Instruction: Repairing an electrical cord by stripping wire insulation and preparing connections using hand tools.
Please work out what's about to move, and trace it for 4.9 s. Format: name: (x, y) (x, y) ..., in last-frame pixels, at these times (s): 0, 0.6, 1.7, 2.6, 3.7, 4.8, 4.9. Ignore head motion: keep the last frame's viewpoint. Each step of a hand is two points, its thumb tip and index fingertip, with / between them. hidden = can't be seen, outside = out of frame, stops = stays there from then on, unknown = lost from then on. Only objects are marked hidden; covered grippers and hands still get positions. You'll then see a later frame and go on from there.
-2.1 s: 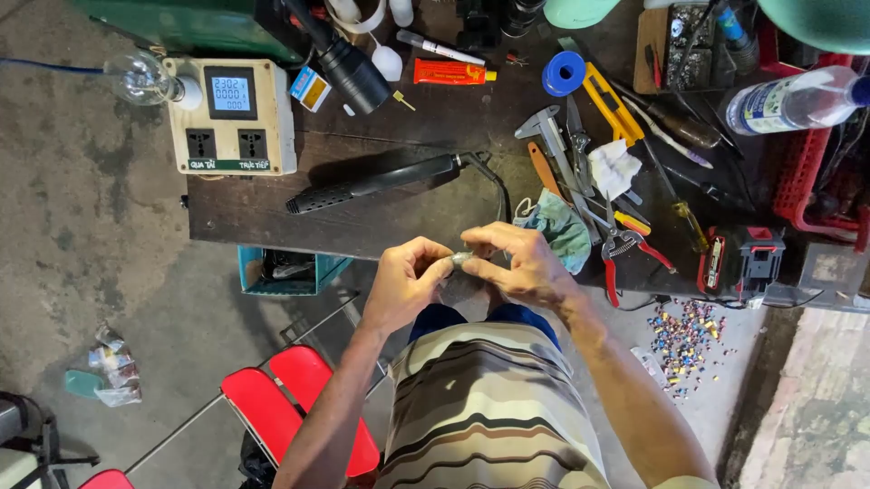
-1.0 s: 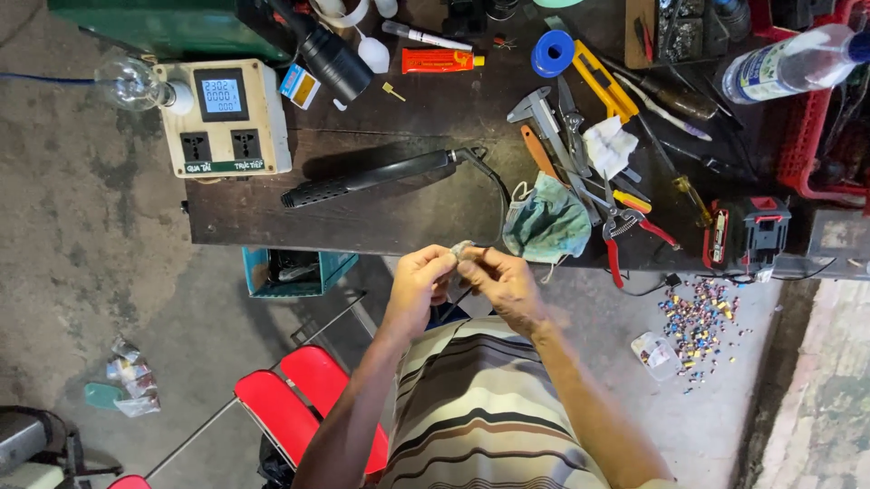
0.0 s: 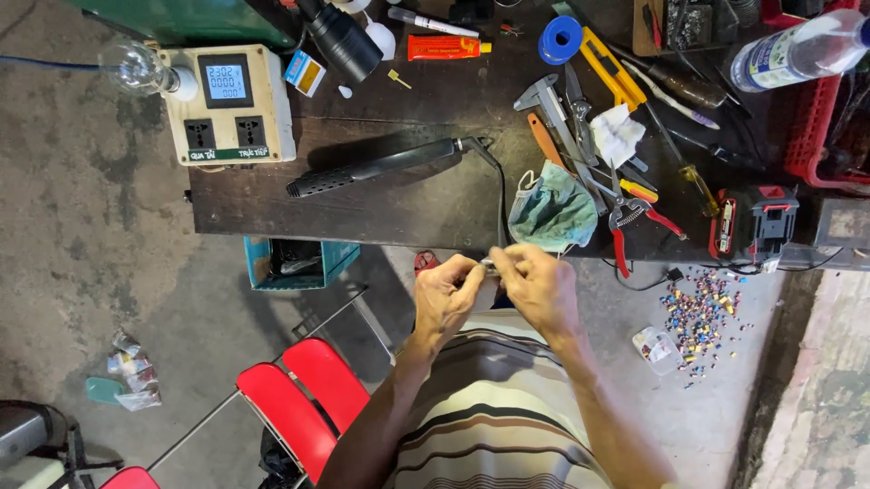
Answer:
gray power cord: (500, 238) (508, 243) (501, 248) (506, 250) (485, 248) (484, 260) (485, 260)
clear tape wrapping: (488, 266) (471, 272) (481, 284) (467, 269) (468, 284) (467, 296) (468, 288)
left hand: (478, 269)/(483, 276) (467, 273)/(465, 281) (481, 298)/(484, 272) (471, 277)/(458, 267) (453, 299)/(465, 291) (449, 286)/(457, 280) (453, 305)/(459, 289)
right hand: (492, 254)/(501, 260) (482, 264)/(479, 265) (482, 261)/(479, 290) (478, 277)/(476, 270) (477, 245)/(485, 256) (488, 311)/(513, 329) (485, 282)/(507, 305)

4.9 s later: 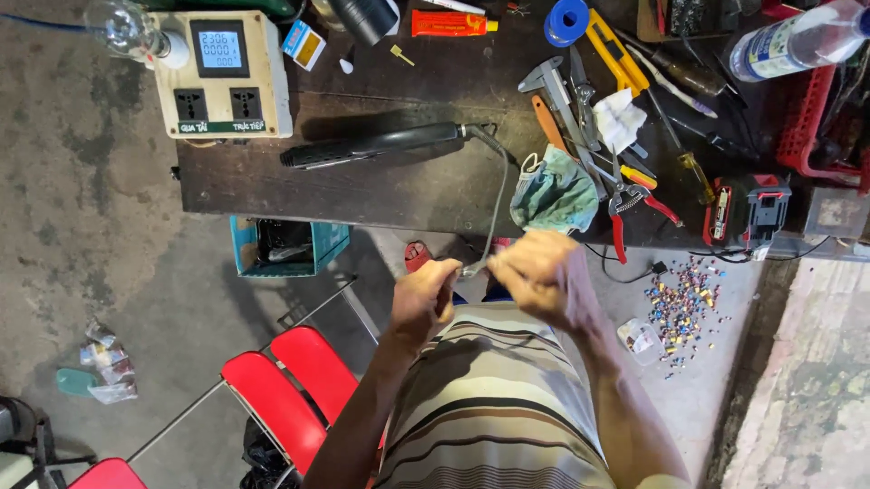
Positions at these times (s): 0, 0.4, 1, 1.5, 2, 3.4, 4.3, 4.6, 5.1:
gray power cord: (489, 242) (453, 242) (465, 227) (470, 237) (478, 240) (485, 232) (459, 240) (449, 242) (451, 239)
clear tape wrapping: (472, 270) (453, 240) (451, 246) (459, 262) (466, 272) (459, 263) (444, 271) (443, 275) (454, 264)
left hand: (454, 288)/(461, 272) (442, 266)/(448, 244) (454, 260)/(455, 264) (456, 271)/(461, 272) (456, 291)/(461, 258) (463, 263)/(460, 258) (438, 273)/(432, 262) (438, 262)/(439, 256) (452, 255)/(461, 258)
right hand: (493, 262)/(514, 285) (450, 207)/(451, 198) (460, 255)/(450, 255) (459, 260)/(466, 266) (464, 263)/(467, 271) (464, 249)/(460, 259) (441, 279)/(453, 232) (443, 263)/(442, 260) (458, 266)/(464, 274)

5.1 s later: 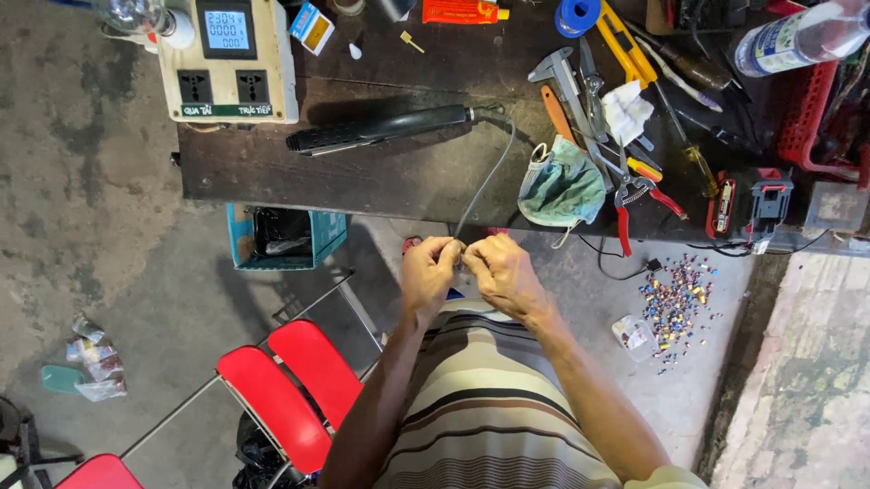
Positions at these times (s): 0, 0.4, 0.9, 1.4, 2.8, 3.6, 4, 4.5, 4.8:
gray power cord: (458, 230) (452, 223) (456, 229) (461, 232) (469, 226) (474, 224) (477, 220) (471, 225) (464, 224)
clear tape wrapping: (461, 255) (458, 264) (513, 261) hidden hidden hidden hidden hidden hidden
left hand: (459, 246)/(467, 249) (455, 237)/(462, 239) (460, 260)/(463, 239) (445, 262)/(446, 253) (440, 261)/(447, 256) (458, 264)/(474, 265) (462, 275)/(455, 253) (465, 263)/(468, 259) (467, 255)/(462, 255)
right hand: (465, 257)/(471, 265) (467, 268)/(469, 272) (532, 240)/(527, 251) (454, 250)/(483, 256) (444, 242)/(441, 237) (465, 230)/(459, 231) (464, 222)/(469, 235) (458, 228)/(466, 239) (461, 222)/(461, 238)

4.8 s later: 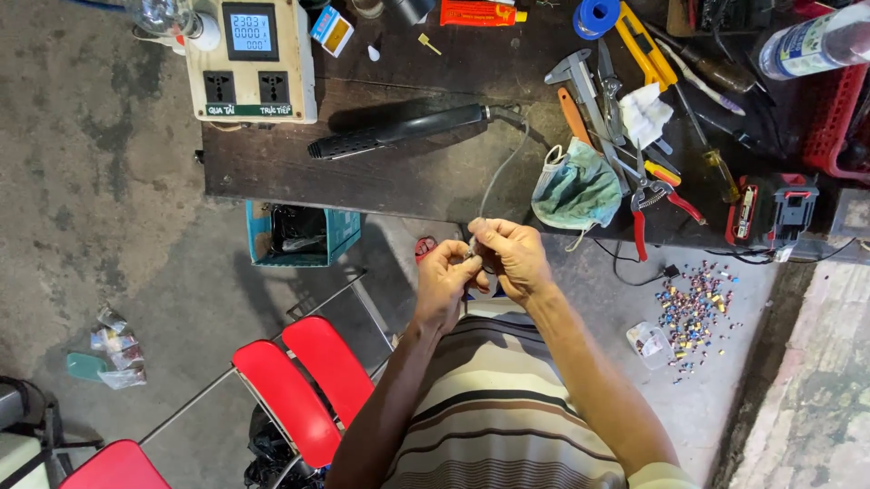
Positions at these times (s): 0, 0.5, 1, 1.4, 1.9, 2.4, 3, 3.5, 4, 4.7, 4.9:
gray power cord: (477, 224) (471, 234) (478, 233) (468, 224) (494, 218) (501, 200) (498, 191) (500, 212) (494, 215) (500, 210) (499, 199)
red-handled snips: (648, 194) (648, 194) (648, 194) (648, 194) (648, 199) (606, 278) (550, 277) (557, 278) (554, 273) (544, 276) (543, 275)
left hand: (480, 255)/(474, 255) (468, 259)/(471, 251) (477, 258)/(476, 250) (470, 250)/(465, 242) (491, 255)/(496, 238) (514, 214)/(517, 221) (528, 213)/(522, 216) (526, 224)/(525, 228) (514, 222)/(523, 233) (502, 216)/(512, 228) (512, 219)/(510, 228)
right hand: (474, 222)/(474, 238) (473, 257)/(472, 244) (484, 250)/(484, 248) (538, 230)/(541, 222) (638, 242)/(679, 186) (583, 307)/(595, 284) (544, 320)/(572, 275) (553, 320)/(578, 267) (558, 313)/(575, 256) (548, 312)/(562, 262) (549, 310)/(565, 262)

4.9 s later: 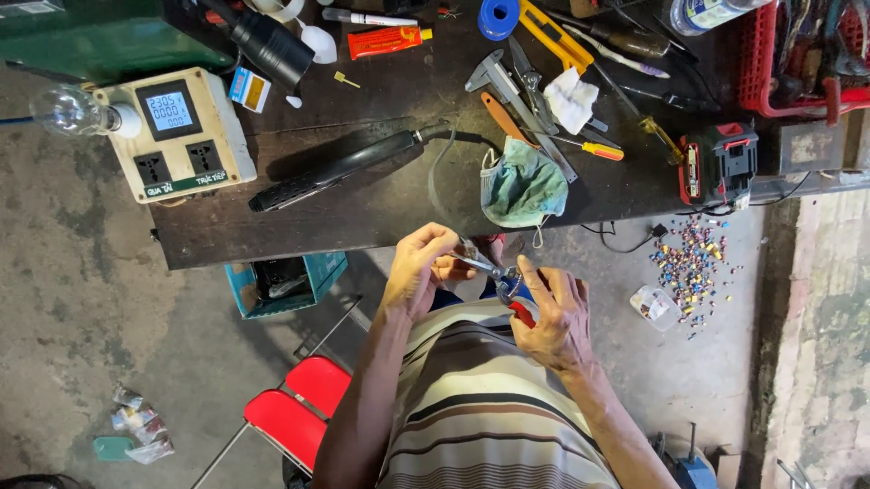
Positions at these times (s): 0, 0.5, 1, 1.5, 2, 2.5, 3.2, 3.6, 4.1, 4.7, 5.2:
gray power cord: (442, 217) (441, 223) (437, 226) (438, 227) (436, 229) (432, 227) (432, 226) (432, 228) (423, 234) stops
red-handled snips: (506, 278) (506, 275) (508, 276) (507, 276) (506, 282) (504, 283) (503, 288) (498, 290) (549, 265) (460, 237) (471, 236)
left hand: (458, 234)/(459, 242) (471, 228)/(471, 232) (463, 236)/(467, 235) (463, 237)/(464, 239) (459, 239)/(464, 239) (454, 244)/(454, 233) (449, 239)/(452, 235) (447, 242)/(451, 236) (433, 242)/(436, 238) (426, 246)/(434, 244) (427, 245)/(437, 246)
right hand: (521, 310)/(523, 262) (526, 301)/(526, 257) (523, 316)/(526, 259) (523, 312)/(523, 257) (518, 315)/(513, 271) (521, 318)/(514, 271) (517, 317)/(512, 279) (512, 321)/(504, 280) (528, 286)/(531, 264) (436, 269)/(448, 250) (442, 268)/(452, 249)

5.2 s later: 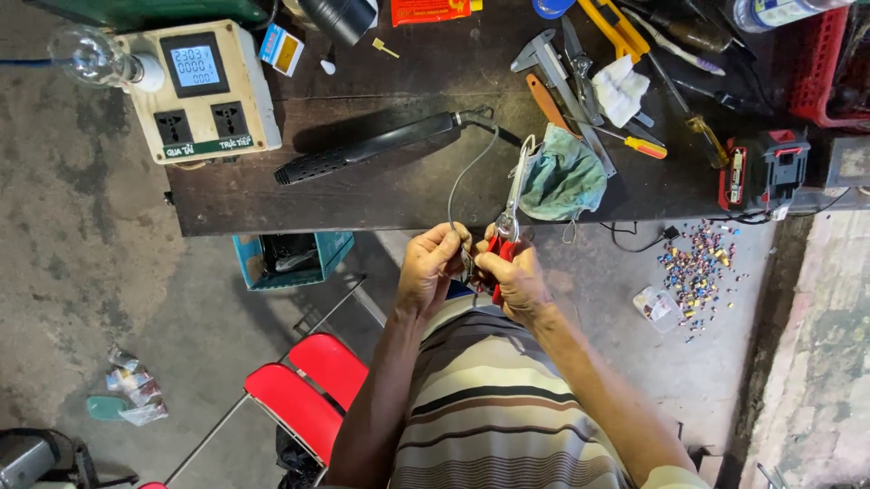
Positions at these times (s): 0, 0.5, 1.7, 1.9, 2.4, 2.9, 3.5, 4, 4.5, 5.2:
gray power cord: (453, 224) (414, 195) (453, 214) (455, 212) (461, 214) (463, 212) (469, 213) (469, 217) (467, 220) (453, 229)
red-handled snips: (507, 225) (573, 279) (529, 282) (534, 280) (530, 274) (526, 274) (527, 275) (521, 281) (514, 290) (514, 288)
left hand: (457, 231)/(467, 233) (418, 202)/(430, 203) (476, 223)/(476, 222) (478, 220)/(479, 219) (484, 221)/(486, 222) (483, 220)/(484, 220) (493, 227)/(498, 226) (489, 231)/(493, 231) (487, 234)/(493, 231) (495, 253)/(488, 242)
right hand: (469, 256)/(481, 237) (540, 293)/(554, 285) (545, 302)/(555, 260) (549, 304)/(560, 258) (531, 293)/(550, 251) (523, 298)/(535, 260) (526, 302)/(538, 260) (520, 310)/(522, 281) (501, 322)/(504, 324) (515, 317)/(515, 275)

